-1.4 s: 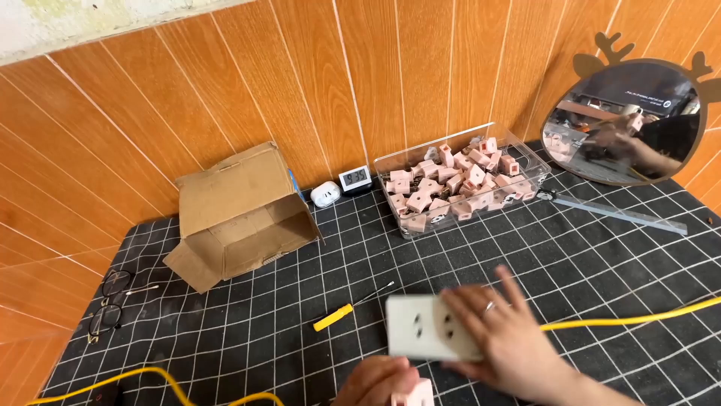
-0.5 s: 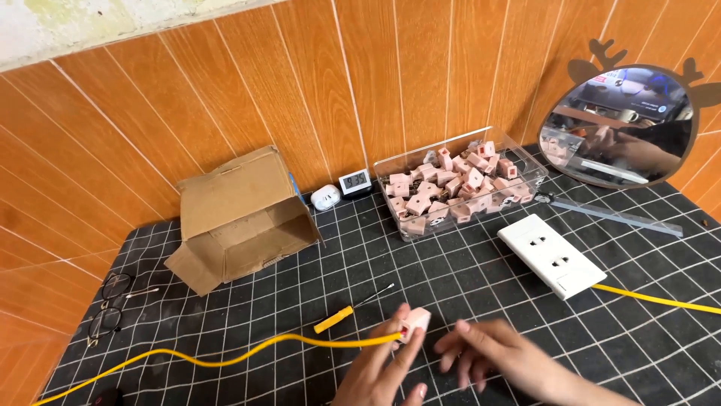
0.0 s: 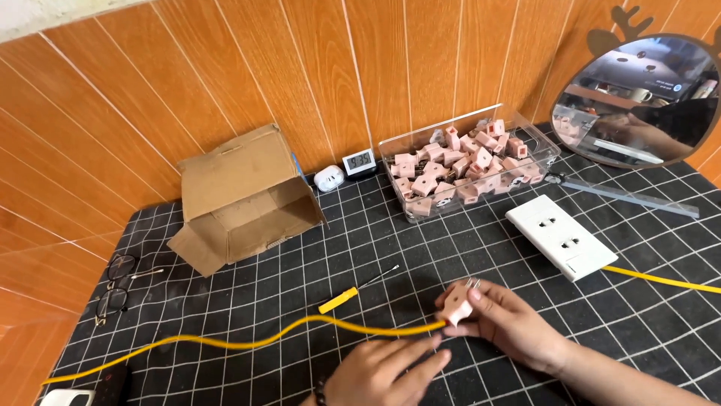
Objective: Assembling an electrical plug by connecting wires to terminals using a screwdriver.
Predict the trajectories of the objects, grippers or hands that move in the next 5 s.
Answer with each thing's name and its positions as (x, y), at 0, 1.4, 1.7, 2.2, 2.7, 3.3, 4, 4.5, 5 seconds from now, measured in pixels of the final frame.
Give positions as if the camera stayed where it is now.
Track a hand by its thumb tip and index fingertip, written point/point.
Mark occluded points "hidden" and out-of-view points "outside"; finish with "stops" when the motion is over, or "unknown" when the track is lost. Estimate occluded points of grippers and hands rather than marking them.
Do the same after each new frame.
yellow-handled screwdriver: (353, 292) (386, 300) (392, 302) (387, 306) (388, 305) (386, 305) stops
pink plug body: (456, 304) (451, 283) (450, 283) (446, 285) (451, 280) (454, 283) (452, 287) (452, 287) (447, 292)
left hand: (426, 370)/(446, 355) (380, 310)/(388, 294) (384, 315)/(393, 298) (381, 317)/(387, 299) (378, 316)/(396, 299) (378, 314)/(390, 298) (384, 324)/(384, 294) (378, 315)/(382, 287) (372, 308)/(381, 298)
right hand: (470, 292)/(445, 305) (460, 270)/(433, 273) (460, 271)/(433, 269) (452, 289)/(438, 267) (456, 281)/(444, 263) (459, 291)/(451, 264) (459, 304)/(450, 272) (455, 299)/(446, 270) (449, 307)/(441, 276)

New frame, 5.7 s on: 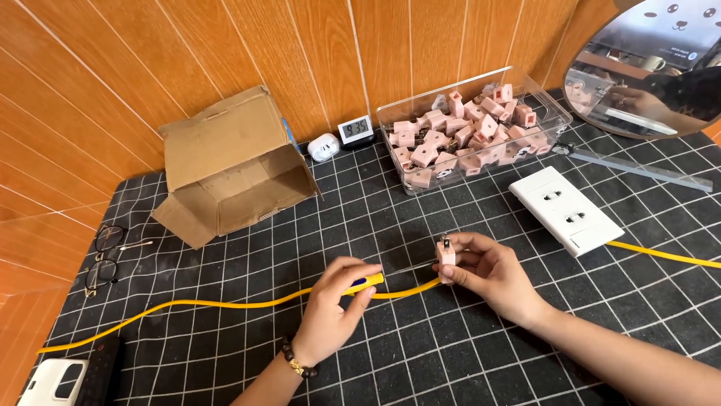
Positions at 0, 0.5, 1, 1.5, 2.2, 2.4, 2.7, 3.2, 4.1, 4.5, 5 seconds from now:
yellow-handled screwdriver: (377, 279) (376, 282) (377, 283) (374, 282) (379, 282) (378, 286) (381, 284) (386, 314) (384, 328) (380, 326) (386, 336)
pink plug body: (446, 259) (444, 265) (445, 261) (444, 267) (453, 264) (458, 269) (458, 270) (461, 270) (475, 225) (482, 225) (492, 225)
pink plug cover: hidden hidden hidden hidden (446, 261) (448, 263) (449, 257) (454, 251) (456, 246) (457, 243) (458, 236)
left hand: (371, 288)/(380, 268) (365, 282)/(375, 276) (359, 279)/(377, 276) (373, 286)/(378, 273) (372, 286)/(380, 273) (367, 287)/(377, 276) (370, 286)/(380, 276) (394, 305)/(397, 285) (395, 304)/(392, 301) (391, 299)/(387, 301) (399, 308)/(396, 306)
right hand: (447, 274)/(442, 244) (445, 279)/(439, 248) (446, 273)/(440, 245) (444, 279)/(437, 249) (445, 272)/(447, 252) (445, 263)/(462, 256) (451, 252)/(438, 241) (450, 250)/(444, 253) (474, 232)/(465, 212) (456, 260)/(451, 237) (449, 260)/(455, 278)

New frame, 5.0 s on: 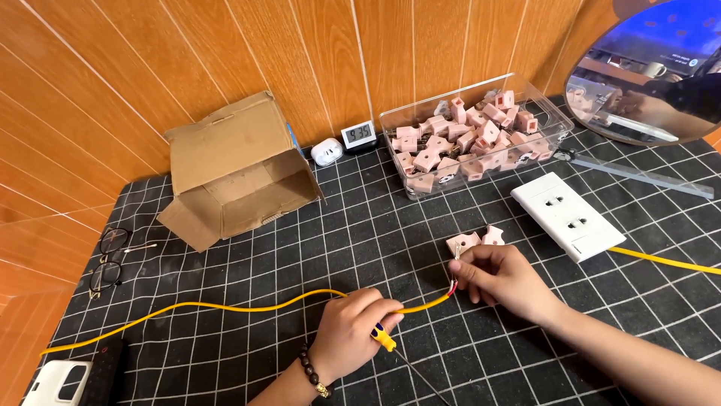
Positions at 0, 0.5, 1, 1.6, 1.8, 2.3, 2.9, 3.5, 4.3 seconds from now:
yellow-handled screwdriver: (388, 342) (374, 321) (374, 287) (380, 284) (378, 282) (386, 290) (386, 300) (386, 293) (382, 305)
left hand: (401, 313)/(398, 311) (385, 298)/(389, 289) (385, 300)/(381, 273) (376, 293)/(379, 278) (374, 295)/(377, 271) (382, 298)/(389, 279) (373, 303)/(384, 288) (381, 299)/(390, 284) (396, 322)/(387, 291)
right hand: (451, 266)/(457, 283) (462, 256)/(456, 238) (464, 251)/(460, 240) (467, 249)/(464, 246) (469, 253)/(465, 247) (463, 262)/(457, 259) (459, 277)/(452, 272) (458, 274)/(452, 269) (458, 268)/(452, 263)

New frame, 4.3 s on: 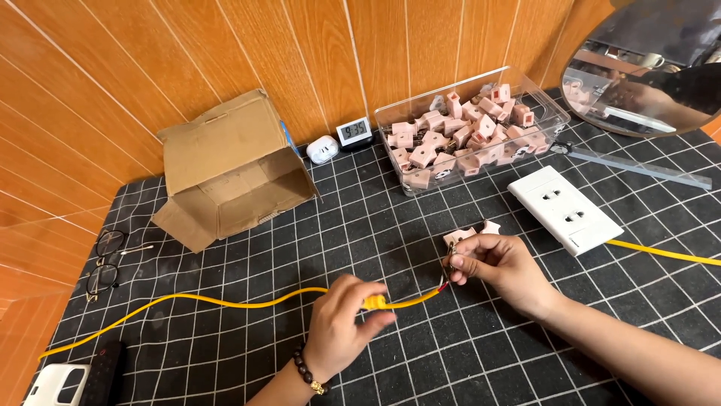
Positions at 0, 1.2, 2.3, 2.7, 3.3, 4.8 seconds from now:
yellow-handled screwdriver: (380, 302) (398, 325) (398, 316) (378, 289) stops
metal plug prong: (451, 256) (443, 250) (428, 262) stops
left hand: (393, 320)/(384, 289) (396, 310)/(396, 308) (401, 327)/(401, 299) (377, 291)/(380, 278) (377, 292)/(381, 278) (387, 304)/(383, 282)
right hand: (455, 264)/(449, 259) (461, 243)/(455, 247) (453, 264)/(440, 265) (454, 261)/(442, 263) (453, 265)/(444, 266) (450, 270)/(442, 266)

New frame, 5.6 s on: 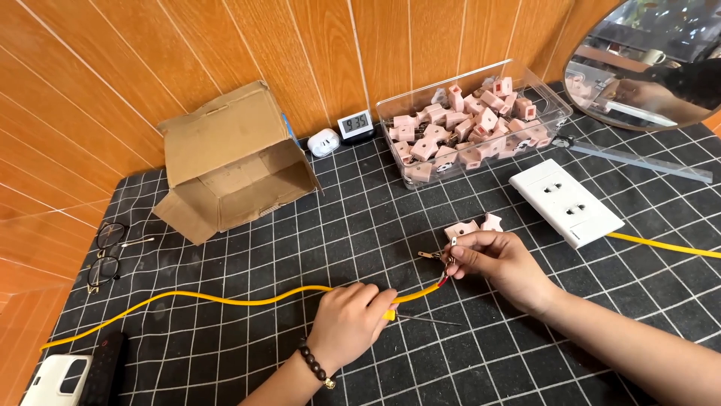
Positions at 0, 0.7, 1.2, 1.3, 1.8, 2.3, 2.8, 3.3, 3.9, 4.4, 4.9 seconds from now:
yellow-handled screwdriver: (391, 315) (384, 311) (380, 308) (372, 300) (402, 360) (388, 343) (386, 338) (381, 339) (384, 339) stops
yellow cable with stripped end: (248, 302) (250, 300) (250, 299) (245, 296) (232, 267) stops
pink plug body: (491, 223) (491, 223) (491, 223) (491, 223) (491, 223) (491, 223) (484, 232) (465, 286) (451, 302) (444, 302) (444, 314)
metal plug prong: (452, 250) (452, 248) (450, 250) (455, 247) (437, 350) (423, 318) stops
left hand: (392, 302)/(391, 298) (394, 301)/(390, 296) (391, 296)/(387, 290) (377, 291)/(380, 263) (414, 332)/(434, 320) (401, 315)/(407, 317) (403, 314)/(406, 314) (404, 314)/(406, 308) (408, 315)/(411, 309) stops
right hand: (455, 252)/(444, 253) (455, 250)/(451, 255) (455, 252)/(448, 258) (458, 245)/(453, 257) (431, 346)/(432, 352) (444, 292)/(440, 279) (474, 247)/(464, 217) (452, 305)/(428, 283) (442, 313)/(417, 294) (429, 313)/(419, 319) (424, 334)/(447, 336)

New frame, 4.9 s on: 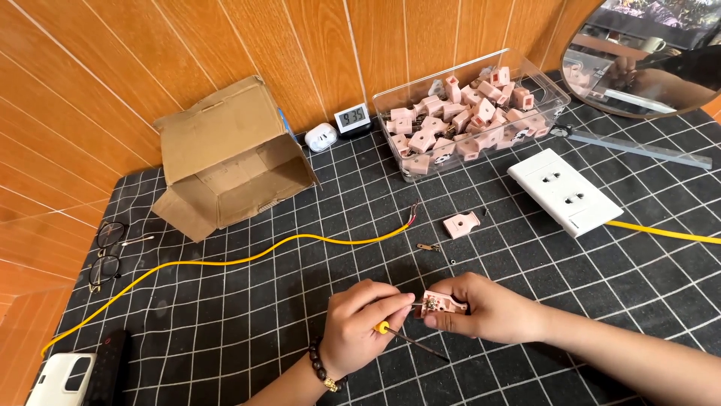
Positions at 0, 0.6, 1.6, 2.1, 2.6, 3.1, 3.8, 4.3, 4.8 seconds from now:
yellow-handled screwdriver: (385, 327) (392, 325) (387, 281) (391, 290) (389, 284) (392, 287) (396, 286) (394, 285) (389, 277)
pink plug body: (442, 303) (442, 304) (466, 245) (462, 248) (460, 248) (457, 249) (457, 252) (457, 252) (462, 248)
metal plug prong: (425, 304) (427, 303) (448, 238) (444, 242) stops
left hand: (407, 302)/(412, 297) (405, 295)/(413, 296) (383, 294)/(389, 274) (390, 303)/(391, 280) (384, 293)/(391, 276) (394, 299)/(397, 274) (396, 302)/(398, 277) (393, 297)/(392, 276) (384, 291)/(398, 281)
right hand: (423, 325)/(446, 326) (422, 315)/(451, 324) (446, 252)/(444, 255) (445, 256)/(443, 257) (447, 255)/(446, 252) (445, 257)/(449, 259) (443, 259)/(452, 265) (442, 258)/(452, 267) (441, 256)/(441, 260)

